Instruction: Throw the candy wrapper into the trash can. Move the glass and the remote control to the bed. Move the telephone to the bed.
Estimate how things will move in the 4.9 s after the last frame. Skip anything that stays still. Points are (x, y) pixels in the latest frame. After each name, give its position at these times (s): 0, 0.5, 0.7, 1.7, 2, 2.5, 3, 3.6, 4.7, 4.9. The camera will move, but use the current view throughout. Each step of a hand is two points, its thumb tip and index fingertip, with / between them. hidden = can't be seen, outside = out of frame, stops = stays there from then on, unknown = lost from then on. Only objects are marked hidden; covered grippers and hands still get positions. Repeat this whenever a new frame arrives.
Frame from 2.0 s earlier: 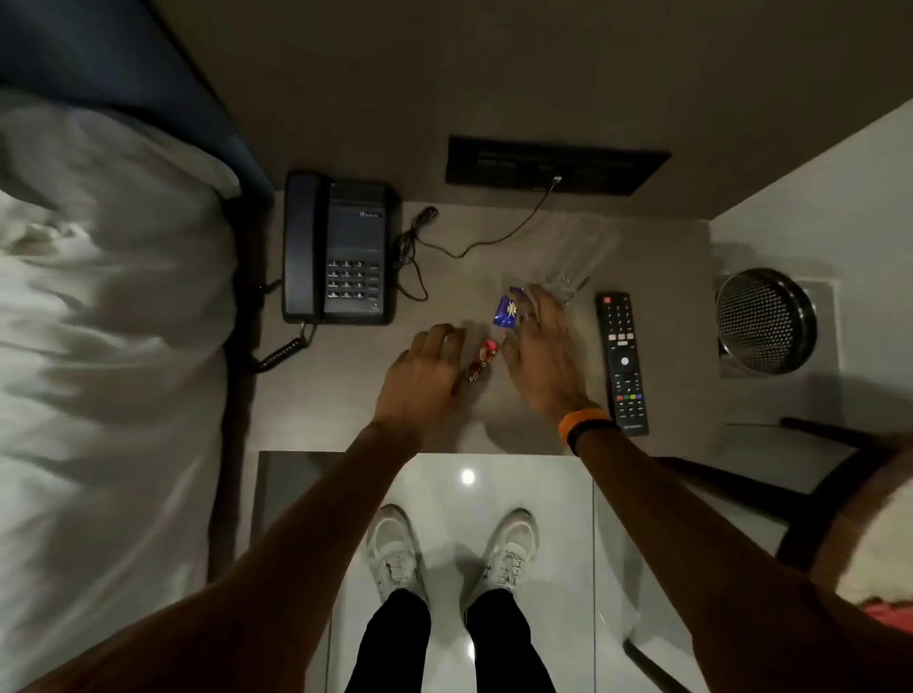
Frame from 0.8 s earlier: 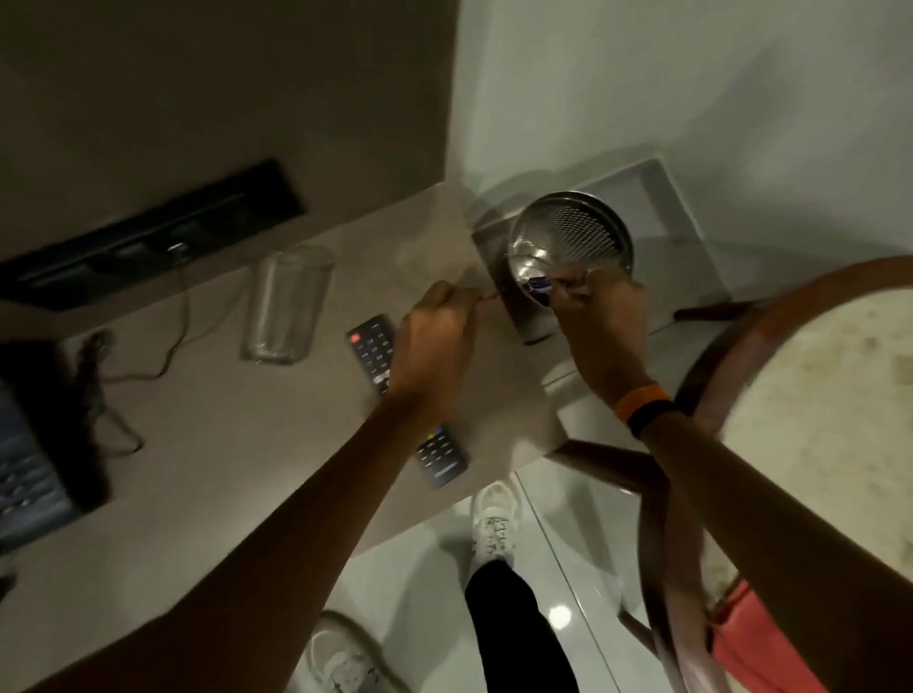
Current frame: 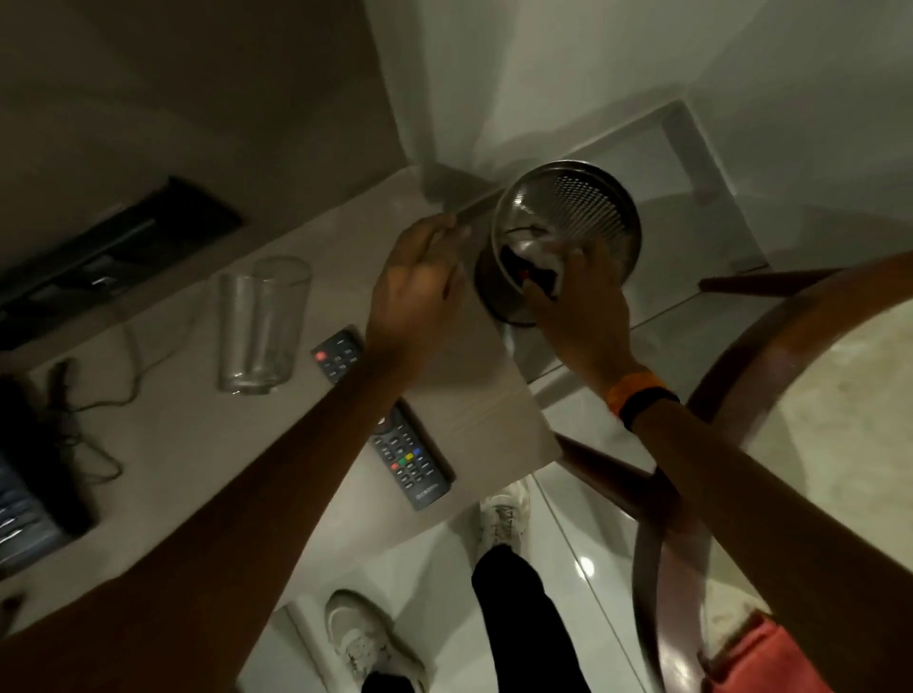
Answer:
clear drinking glass: (264, 326) (279, 318) (278, 312) outside outside outside outside stops
black remote control: (388, 424) (373, 413) (369, 415) outside outside outside outside stops
black corded telephone: (28, 486) (28, 486) (28, 486) (28, 486) (28, 486) (28, 486) (28, 486) (28, 486) outside outside
left hand: (451, 266)/(453, 227) (294, 378)/(222, 312) (286, 370)/(207, 323) outside outside outside outside outside outside outside
right hand: (528, 285)/(551, 253) (349, 449)/(380, 375) (355, 445)/(378, 386) outside outside outside outside outside outside outside

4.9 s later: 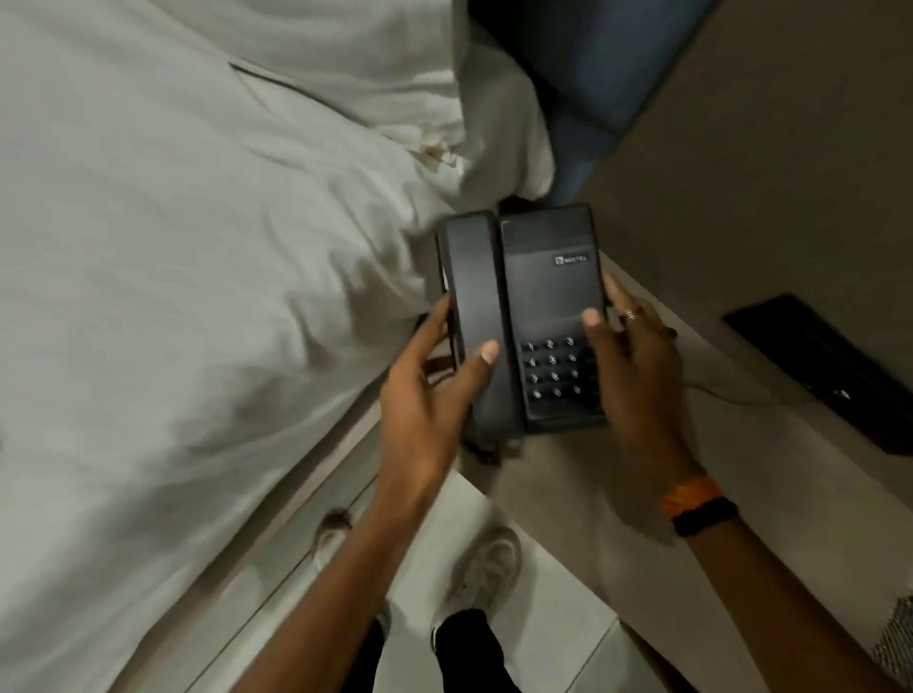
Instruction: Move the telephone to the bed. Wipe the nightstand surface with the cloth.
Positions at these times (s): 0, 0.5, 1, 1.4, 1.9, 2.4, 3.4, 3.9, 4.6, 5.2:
black corded telephone: (524, 320) (170, 184) (153, 172) (140, 196) (140, 196) (140, 196) (140, 196) (140, 196) (140, 196) hidden
red cleaning cloth: hidden hidden hidden hidden outside outside outside (633, 592) (469, 423) hidden
left hand: (488, 348)/(448, 288) outside (37, 213)/outside (277, 280)/(232, 193) (644, 519)/(654, 427) outside outside (573, 575)/(595, 553) (407, 429)/(438, 390) unknown
right hand: (592, 307)/(606, 264) (165, 104)/(147, 57) (156, 122)/(159, 73) (309, 249)/(354, 168) (645, 502)/(736, 465) outside outside (595, 581)/(604, 554) (466, 427)/(459, 390) unknown

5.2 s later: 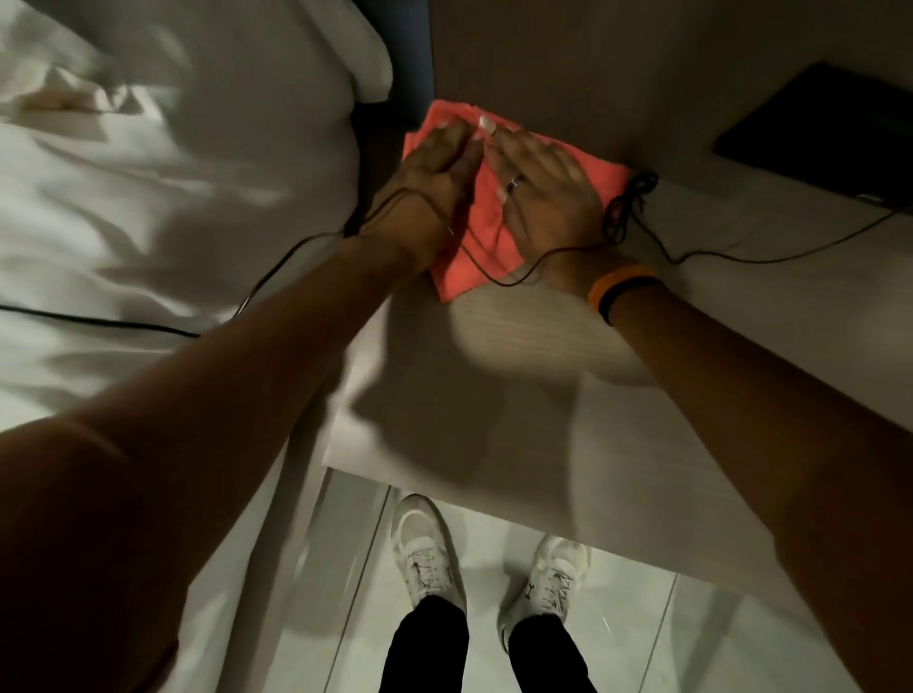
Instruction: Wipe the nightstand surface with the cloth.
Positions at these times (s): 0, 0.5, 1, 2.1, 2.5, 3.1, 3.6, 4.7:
red cleaning cloth: hidden hidden (577, 490) (796, 298) (715, 489) (828, 382) outside (901, 622)

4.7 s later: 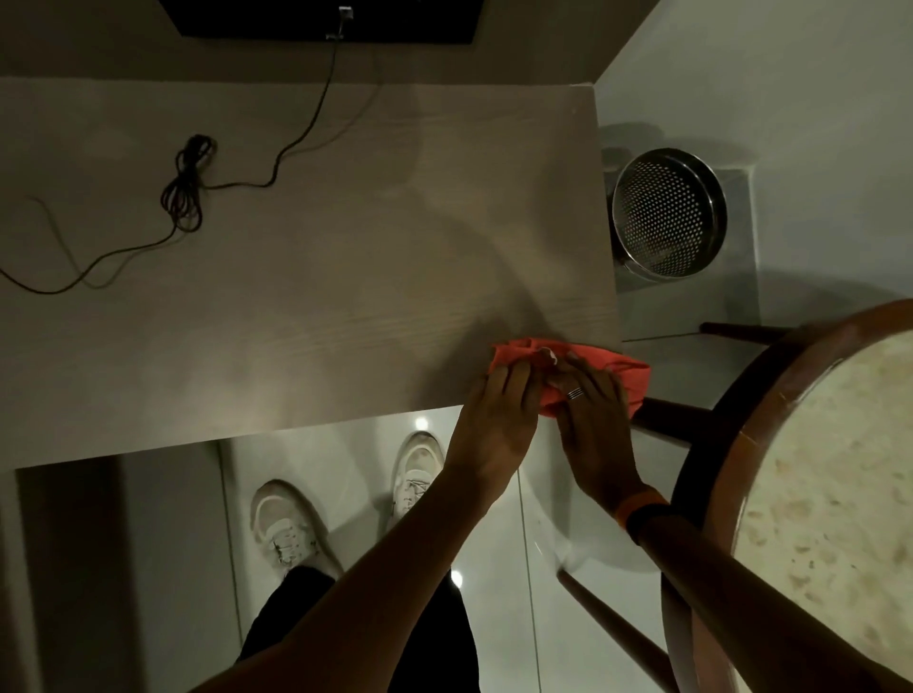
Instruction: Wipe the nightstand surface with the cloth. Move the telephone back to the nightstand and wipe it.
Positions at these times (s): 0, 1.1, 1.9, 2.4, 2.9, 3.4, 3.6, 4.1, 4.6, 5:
black corded telephone: hidden hidden hidden hidden outside (34, 222) outside outside stops
red cleaning cloth: (568, 374) (363, 389) (363, 389) (363, 389) (363, 389) (363, 389) (363, 389) (363, 389) (364, 380) (9, 132)
left hand: (525, 402)/(536, 372) (209, 388)/(167, 354) unknown
right hand: (560, 399)/(549, 376) (382, 321)/(397, 305) unknown

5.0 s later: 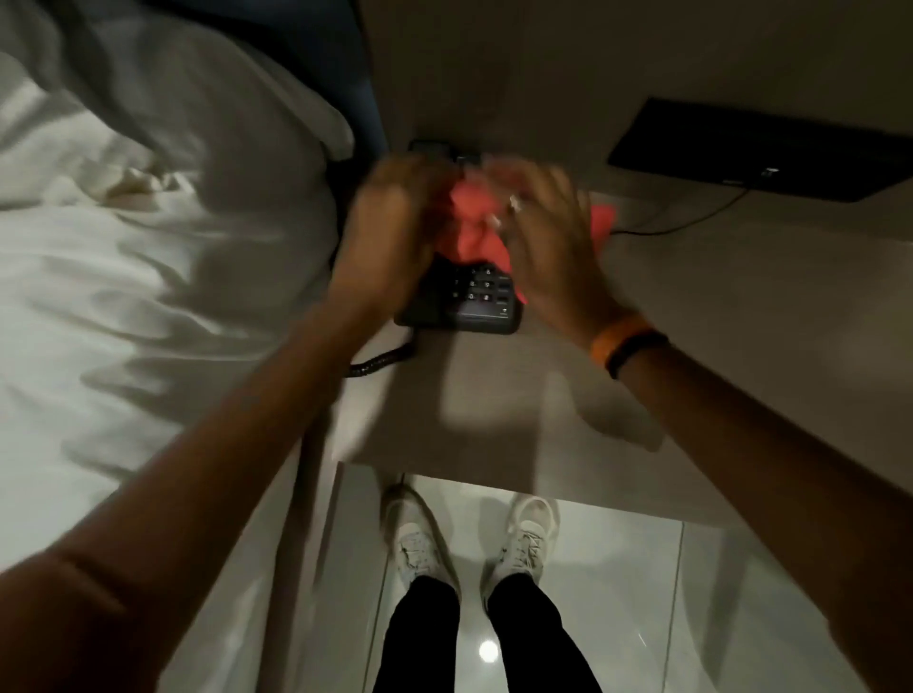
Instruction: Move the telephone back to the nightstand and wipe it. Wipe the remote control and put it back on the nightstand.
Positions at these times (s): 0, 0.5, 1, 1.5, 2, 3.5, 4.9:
red cleaning cloth: (499, 229) (448, 173) (437, 222) (431, 345) (477, 191) (506, 392) outside
left hand: (448, 219)/(453, 176) (425, 308)/(407, 158) (421, 313)/(401, 214) (420, 372)/(410, 358) (461, 318)/(462, 170) (494, 416)/(492, 380) outside
right hand: (498, 221)/(485, 174) (435, 314)/(431, 154) (444, 306)/(425, 207) (452, 368)/(441, 351) (458, 303)/(479, 168) (526, 402)/(508, 369) outside

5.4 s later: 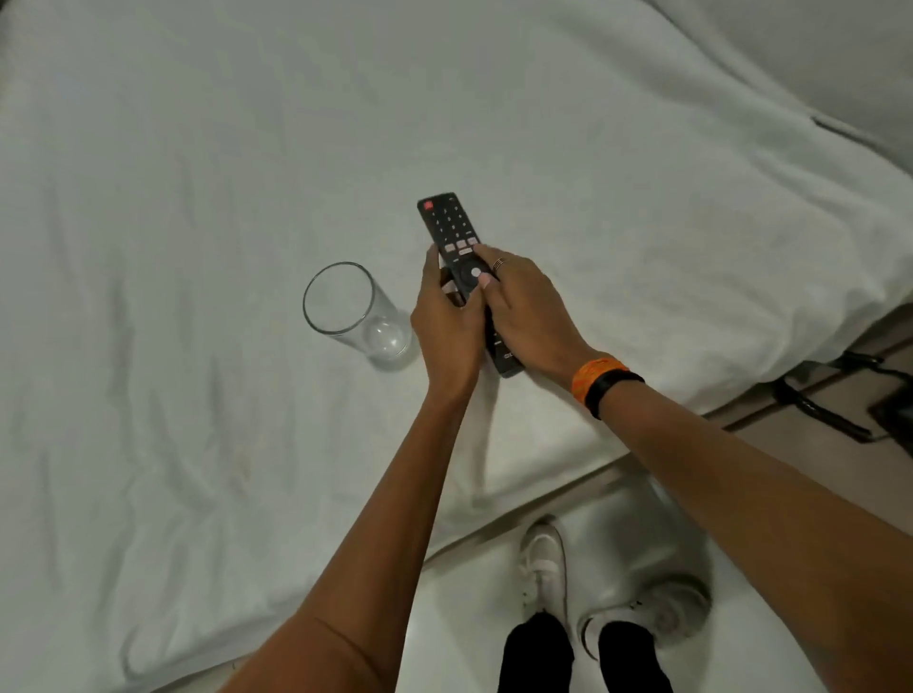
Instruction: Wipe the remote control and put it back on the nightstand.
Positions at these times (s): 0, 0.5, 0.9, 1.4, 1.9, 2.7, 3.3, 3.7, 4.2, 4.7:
black remote control: (474, 283) (858, 349) outside outside outside outside outside outside outside outside
left hand: (478, 276)/(451, 239) (876, 372)/(857, 319) outside outside outside outside outside outside outside outside
right hand: (487, 271)/(470, 243) (883, 389)/(911, 344) outside outside outside outside outside outside outside outside

